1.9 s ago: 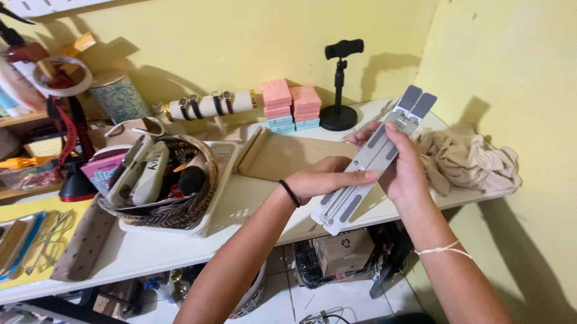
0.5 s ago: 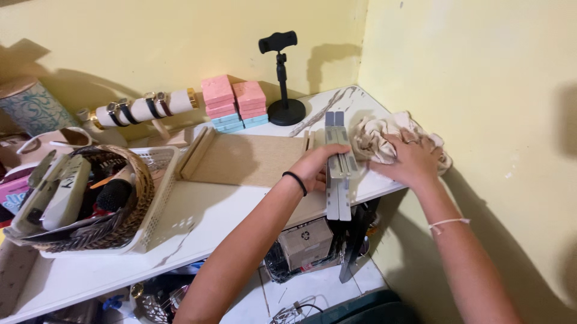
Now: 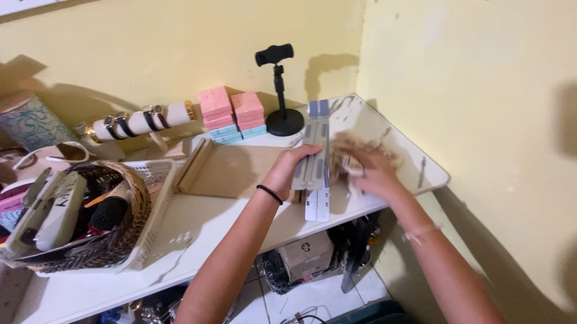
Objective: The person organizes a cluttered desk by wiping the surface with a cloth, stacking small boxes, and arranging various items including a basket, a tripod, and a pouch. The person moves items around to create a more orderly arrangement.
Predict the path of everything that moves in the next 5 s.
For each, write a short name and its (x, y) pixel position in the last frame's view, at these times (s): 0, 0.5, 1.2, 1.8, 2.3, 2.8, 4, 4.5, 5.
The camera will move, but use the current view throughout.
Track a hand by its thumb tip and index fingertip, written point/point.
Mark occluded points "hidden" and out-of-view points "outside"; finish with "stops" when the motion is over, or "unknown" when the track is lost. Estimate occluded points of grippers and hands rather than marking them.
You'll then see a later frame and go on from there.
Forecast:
silver folding laptop stand: (315, 160) (314, 156) (345, 167) (390, 178) (392, 181) (386, 183) stops
beige cloth: (359, 157) (346, 112) (444, 195) (446, 249) (441, 241) (452, 110) (465, 98) (456, 126) (458, 131)
wooden tray: (234, 169) (234, 169) (234, 169) (234, 169) (234, 169) (247, 174) (252, 100) (359, 114) (352, 128)
left hand: (316, 146)/(324, 152) (311, 145)/(318, 151) (347, 149)/(348, 157) (376, 175)/(391, 149) (381, 176)/(384, 167) (259, 156)/(248, 161) (226, 70)/(242, 87) (371, 118)/(375, 106) (360, 178)/(365, 155)
right hand: (355, 183)/(341, 152) (347, 123)/(340, 106) (461, 215)/(454, 189) (449, 242)/(445, 176) (444, 235)/(440, 173) (467, 107)/(484, 73) (480, 80)/(497, 62) (461, 115)/(474, 87) (466, 120)/(477, 92)

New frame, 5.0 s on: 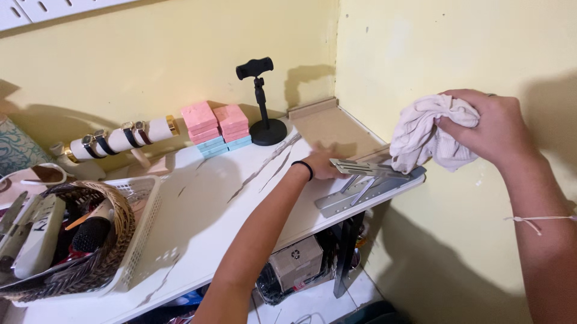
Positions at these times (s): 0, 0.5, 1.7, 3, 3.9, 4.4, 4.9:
silver folding laptop stand: (370, 184) (370, 184) (363, 182) (306, 131) (308, 146) (315, 141) (335, 128)
beige cloth: (431, 131) (428, 132) (288, 190) (255, 184) (250, 175) stops
left hand: (345, 181)/(349, 158) (345, 174)/(352, 155) (316, 179)/(318, 164) (265, 154)/(260, 153) (288, 143)/(287, 143) (314, 155)/(308, 148) (334, 135)/(328, 142)
right hand: (438, 122)/(447, 96) (437, 121)/(446, 97) (360, 174)/(355, 159) (291, 107)/(284, 100) (320, 151)/(326, 131) (351, 157)/(356, 152) (380, 153)/(384, 146)

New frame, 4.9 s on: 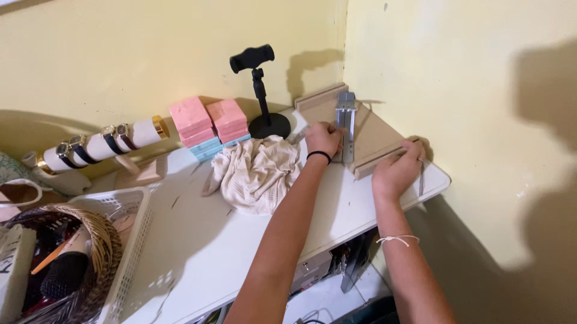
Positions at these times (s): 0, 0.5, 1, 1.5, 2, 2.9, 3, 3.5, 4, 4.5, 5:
silver folding laptop stand: (345, 126) (341, 128) (345, 119) (374, 120) (371, 121) (352, 100) (351, 103) (367, 116) (370, 115) (369, 114) (365, 119)
wooden tray: (356, 129) (358, 133) (359, 135) (355, 133) (354, 135) (351, 136) (351, 134) (350, 134) (345, 134) (346, 134) (349, 137)
left hand: (344, 133)/(337, 141) (338, 132)/(331, 139) (342, 123)/(337, 129) (364, 130)/(356, 122) (344, 125)/(338, 110) (349, 117)/(343, 111) (350, 121)/(346, 116) (360, 124)/(351, 123) (384, 104)/(374, 113) (377, 105)/(371, 112) (370, 130)/(363, 129)
right hand: (397, 154)/(403, 147) (397, 157)/(399, 150) (397, 160)/(398, 152) (396, 161)/(402, 150) (400, 159)/(410, 151) (402, 159)/(411, 152) (402, 160)/(411, 152) (400, 161)/(408, 152) (397, 163)/(406, 153) (395, 163)/(407, 151) (397, 164)/(417, 148)

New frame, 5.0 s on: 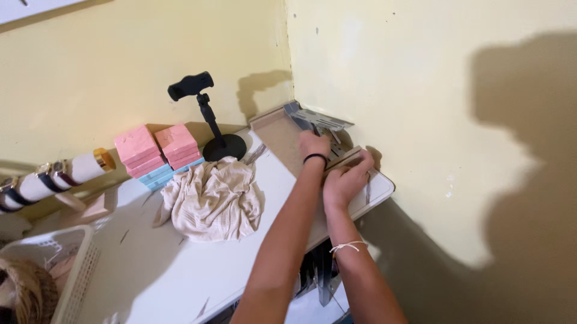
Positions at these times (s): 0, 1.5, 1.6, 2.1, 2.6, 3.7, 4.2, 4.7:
beige cloth: (212, 199) (212, 199) (212, 199) (209, 192) (264, 189) (354, 195) (305, 254) (151, 242)
left hand: (324, 135)/(318, 136) (329, 151)/(322, 150) (327, 150)/(323, 152) (240, 189)/(216, 168) (278, 204)/(275, 181) (389, 196)/(382, 174) (323, 250)/(314, 213) (163, 219)/(170, 213)
right hand: (347, 166)/(362, 149) (338, 141)/(335, 138) (339, 139)/(335, 137) (338, 141)/(335, 135) (342, 138)/(342, 135) (411, 165)/(402, 156) (335, 175)/(325, 166) (243, 198)/(236, 182)

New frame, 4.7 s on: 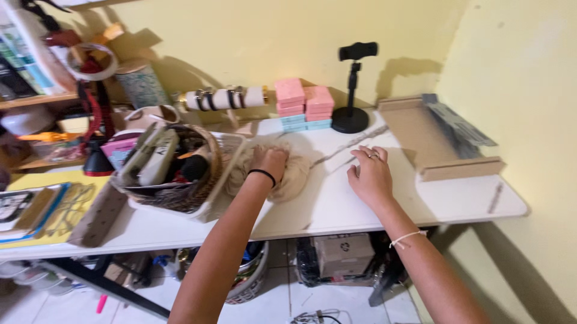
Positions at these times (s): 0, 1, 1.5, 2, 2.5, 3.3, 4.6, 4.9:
pink gift box: (289, 90) (289, 90) (290, 88) (290, 92) (285, 90) (287, 100) (281, 103) (281, 103)
pink gift box: (318, 97) (318, 97) (321, 97) (320, 99) (321, 97) (322, 97) (329, 113) (328, 111)
stack of pink and blue boxes: (292, 116) (292, 116) (292, 110) (292, 112) (283, 109) (282, 118) (269, 114) (268, 114)
stack of pink and blue boxes: (318, 118) (318, 118) (322, 118) (320, 118) (322, 116) (322, 114) (323, 130) (318, 129)
left hand: (280, 160)/(284, 159) (293, 128)/(279, 117) (311, 127)/(271, 107) (309, 125)/(273, 108) (308, 126)/(277, 118) (302, 135)/(276, 131) (297, 123)/(255, 108) (295, 122)/(259, 109)
right hand: (354, 168)/(353, 152) (314, 123)/(338, 97) (315, 129)/(338, 109) (311, 127)/(342, 104) (313, 127)/(348, 99) (314, 128)/(348, 96) (323, 132)/(362, 109) (322, 127)/(351, 104)

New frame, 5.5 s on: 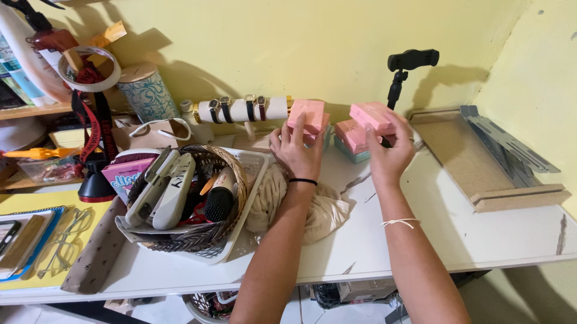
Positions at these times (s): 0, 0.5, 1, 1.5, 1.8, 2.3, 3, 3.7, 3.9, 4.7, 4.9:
pink gift box: (307, 114) (320, 116) (314, 128) (321, 121) (323, 120) (325, 125) (342, 136) (357, 133) (380, 142) (432, 131) (431, 131)
pink gift box: (374, 118) (359, 121) (348, 125) (359, 123) (360, 123) (362, 129) (376, 138) (402, 139) (444, 137) (462, 129) (463, 129)
left hand: (320, 135)/(305, 114) (336, 128)/(324, 119) (313, 128)/(288, 127) (325, 129)/(325, 121) (328, 128)/(330, 123) (330, 130)/(329, 130) (354, 150)/(335, 141) (357, 146)/(342, 129) (381, 153)/(363, 137) (432, 145)/(419, 146) (431, 146)/(417, 145)
right hand: (369, 130)/(384, 115) (364, 129)/(367, 124) (363, 131)/(371, 122) (356, 131)/(358, 119) (358, 130)/(357, 119) (360, 133)/(354, 124) (390, 123)/(384, 145) (417, 136)/(418, 136) (462, 139)/(457, 137) (460, 156)/(469, 136) (464, 159)/(473, 136)

